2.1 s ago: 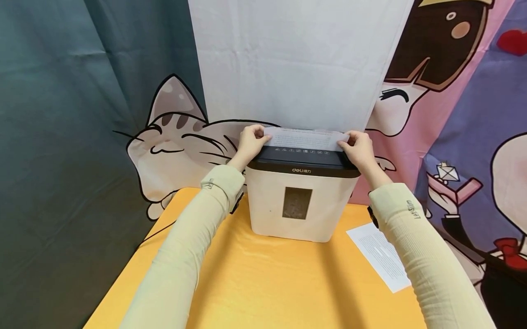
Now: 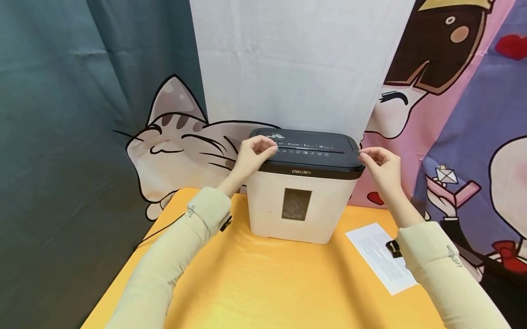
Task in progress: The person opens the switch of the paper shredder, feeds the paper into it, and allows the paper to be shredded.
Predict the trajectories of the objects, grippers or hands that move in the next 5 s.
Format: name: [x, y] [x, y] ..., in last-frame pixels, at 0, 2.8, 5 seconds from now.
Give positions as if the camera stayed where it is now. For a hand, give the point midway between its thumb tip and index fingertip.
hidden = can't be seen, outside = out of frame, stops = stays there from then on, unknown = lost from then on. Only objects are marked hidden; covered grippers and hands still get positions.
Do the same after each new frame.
left hand: [276, 148] [322, 242] [322, 254]
right hand: [361, 153] [424, 284] [425, 276]

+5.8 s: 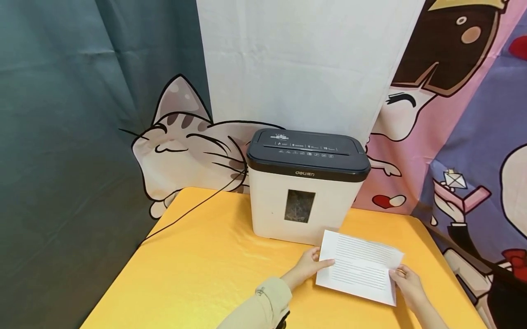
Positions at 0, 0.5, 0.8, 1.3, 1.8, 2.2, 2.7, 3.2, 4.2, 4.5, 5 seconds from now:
printed white paper sheet: [359, 268] [339, 265] [328, 260] [312, 254] [304, 246] [301, 240] [300, 231] [303, 217] [307, 179] [311, 164] [310, 145]
left hand: [330, 257] [320, 254] [309, 248] [293, 244] [285, 237] [280, 232] [274, 223] [274, 209] [274, 171] [270, 156] [270, 134]
right hand: [389, 273] [371, 266] [363, 260] [344, 255] [334, 246] [329, 243] [331, 231] [336, 219] [346, 181] [347, 164] [347, 142]

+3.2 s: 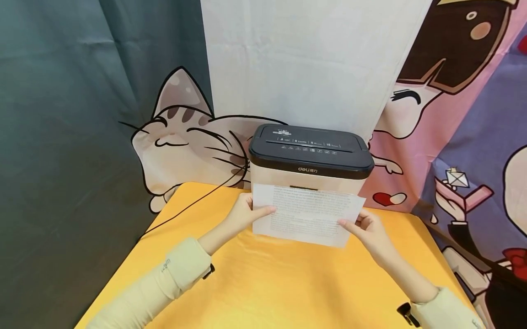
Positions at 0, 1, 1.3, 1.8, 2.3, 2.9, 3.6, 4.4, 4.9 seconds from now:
printed white paper sheet: [306, 215] [311, 177] [315, 161] [315, 141] [317, 123] [315, 122] [314, 127] [311, 135] [311, 142]
left hand: [277, 206] [277, 167] [273, 152] [273, 130] [280, 111] [278, 114] [279, 122] [276, 132] [279, 133]
right hand: [339, 217] [351, 179] [352, 161] [352, 140] [355, 123] [352, 122] [351, 135] [348, 141] [347, 143]

